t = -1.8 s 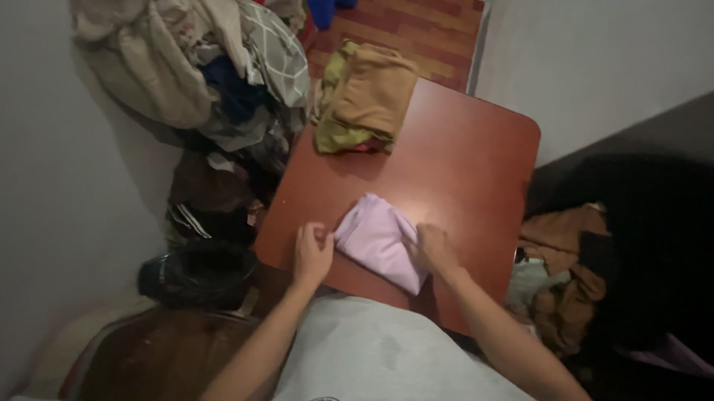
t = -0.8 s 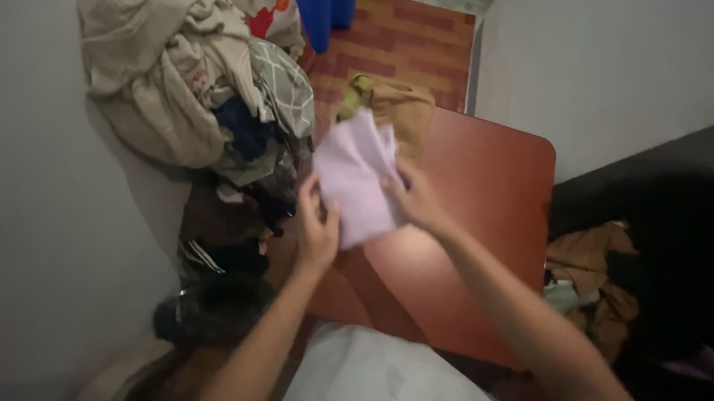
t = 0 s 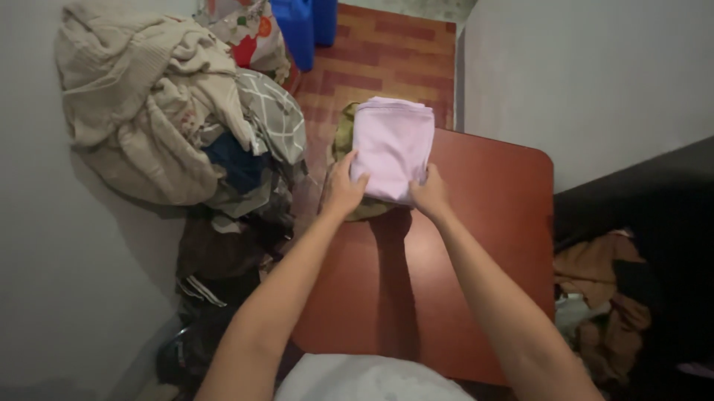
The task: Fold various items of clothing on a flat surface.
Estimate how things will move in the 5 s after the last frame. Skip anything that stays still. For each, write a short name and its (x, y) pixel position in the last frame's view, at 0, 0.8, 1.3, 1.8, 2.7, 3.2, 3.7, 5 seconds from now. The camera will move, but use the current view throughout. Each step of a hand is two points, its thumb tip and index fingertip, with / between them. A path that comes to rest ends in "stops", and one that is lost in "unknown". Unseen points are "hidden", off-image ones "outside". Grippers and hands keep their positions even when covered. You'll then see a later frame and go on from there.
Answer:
folded lilac garment: (392, 148) (418, 152) stops
black hoodie: hidden hidden (712, 355) (712, 355) outside outside outside outside
left hand: (367, 175)/(355, 149) (359, 197)/(351, 179) (477, 309)/(477, 305) (596, 334)/(595, 332) (614, 323)/(614, 320) outside/(713, 303) (694, 248)/(676, 241) (623, 294)/(630, 279)
right hand: (412, 180)/(423, 167) (428, 204)/(436, 191) (533, 317)/(527, 310) (652, 328)/(664, 324) (693, 319)/(711, 319) outside outside/(680, 329) (668, 360)/(660, 324)

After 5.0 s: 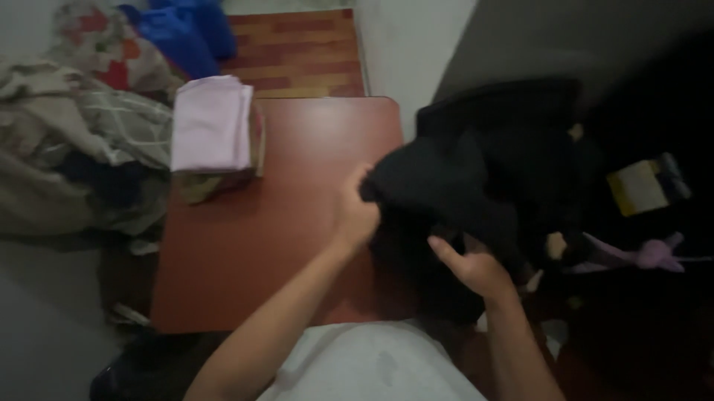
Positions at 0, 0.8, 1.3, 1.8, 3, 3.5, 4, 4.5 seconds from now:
black hoodie: (446, 212) (343, 184) (319, 210) (327, 216) (302, 227) (297, 231) (303, 231) (296, 229)
left hand: (381, 191)/(383, 176) (183, 184)/(185, 159) (237, 280)/(241, 257) (281, 258)/(276, 236) (340, 244)/(342, 241) (338, 277)/(337, 268) (325, 273)/(335, 265) (338, 284)/(344, 265)
right hand: (436, 239)/(438, 212) (408, 248)/(405, 230) (416, 238)/(412, 224) (455, 250)/(446, 238) (373, 282)/(355, 259) (411, 226)/(418, 225) (434, 186)/(454, 177) (475, 206)/(465, 206)

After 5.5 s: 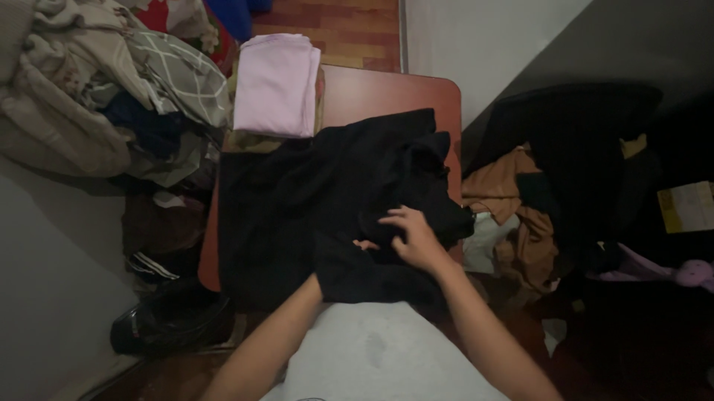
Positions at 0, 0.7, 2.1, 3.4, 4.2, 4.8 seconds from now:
black hoodie: (340, 206) (341, 208) (342, 202) (352, 209) (345, 213) (337, 220)
left hand: (371, 257)/(376, 246) (374, 203)/(359, 179) (344, 249)/(339, 223) (364, 236)/(366, 201) (369, 224)/(370, 200) (381, 214)/(372, 205)
right hand: (395, 243)/(379, 226) (427, 242)/(437, 216) (389, 259)/(385, 243) (425, 139)/(441, 127) (401, 163)/(404, 163) (412, 175)/(412, 182)

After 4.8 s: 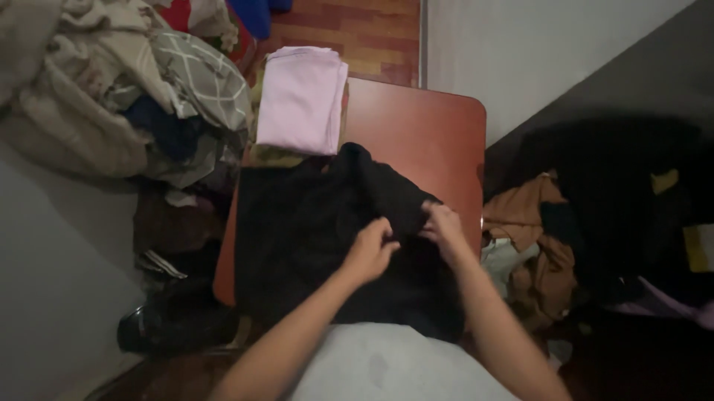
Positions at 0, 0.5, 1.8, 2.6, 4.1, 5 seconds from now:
black hoodie: (348, 245) (345, 241) (363, 236) (349, 251) (360, 238) (362, 234)
left hand: (395, 244)/(386, 234) (401, 268)/(392, 257) (387, 302)/(390, 266) (402, 228)/(396, 217) (386, 207)/(372, 196) (380, 219)/(355, 194)
right hand: (428, 204)/(427, 210) (432, 188)/(427, 191) (481, 141)/(489, 132) (452, 196)/(446, 201) (419, 249)/(416, 237) (450, 155)/(467, 141)

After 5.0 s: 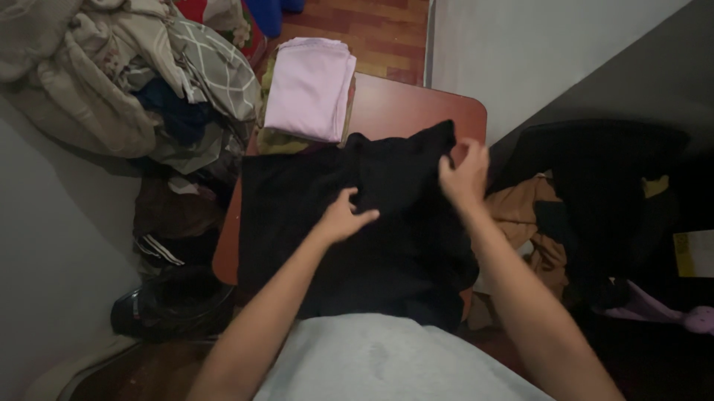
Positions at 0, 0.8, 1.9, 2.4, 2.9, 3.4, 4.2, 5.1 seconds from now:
black hoodie: (357, 228) (360, 225) (363, 217) (361, 217) (359, 218) (362, 220) (362, 209) (362, 205)
left hand: (375, 213)/(352, 188) (334, 224)/(340, 209) (304, 216)/(301, 210) (304, 233)/(318, 234) (294, 263)/(289, 248) (302, 313)/(305, 272) (305, 269)/(298, 264) (333, 301)/(327, 267)
right hand: (447, 153)/(463, 140) (437, 171)/(454, 172) (367, 235)/(374, 233) (355, 219)/(370, 230) (390, 270)/(389, 263) (420, 324)/(408, 273) (431, 274)/(423, 252) (420, 243)/(423, 218)

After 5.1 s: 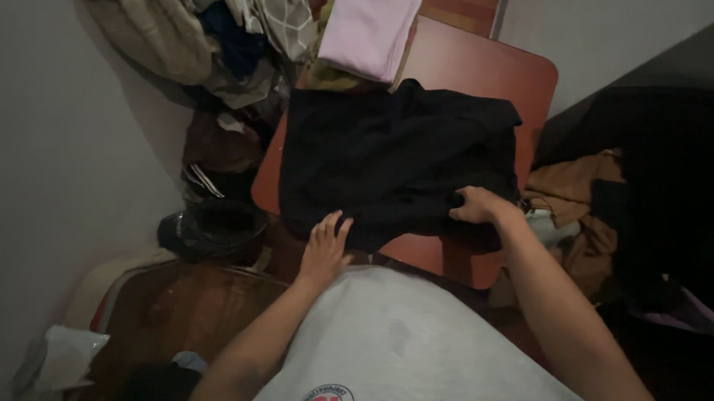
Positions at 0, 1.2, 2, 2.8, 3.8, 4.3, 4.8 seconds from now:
black hoodie: (396, 165) (397, 163) (396, 169) (396, 181) (398, 174) stops
left hand: (353, 256)/(351, 221) (337, 229)/(332, 211) (296, 244)/(306, 219) (296, 183)/(311, 176) (324, 119)/(319, 116) (390, 180)/(392, 169) (404, 175)/(401, 148)
right hand: (451, 213)/(458, 189) (439, 238)/(444, 214) (449, 233)/(454, 209) (478, 223)/(483, 198) (497, 166)/(515, 156) (464, 159)/(493, 138) (469, 169)/(498, 146)

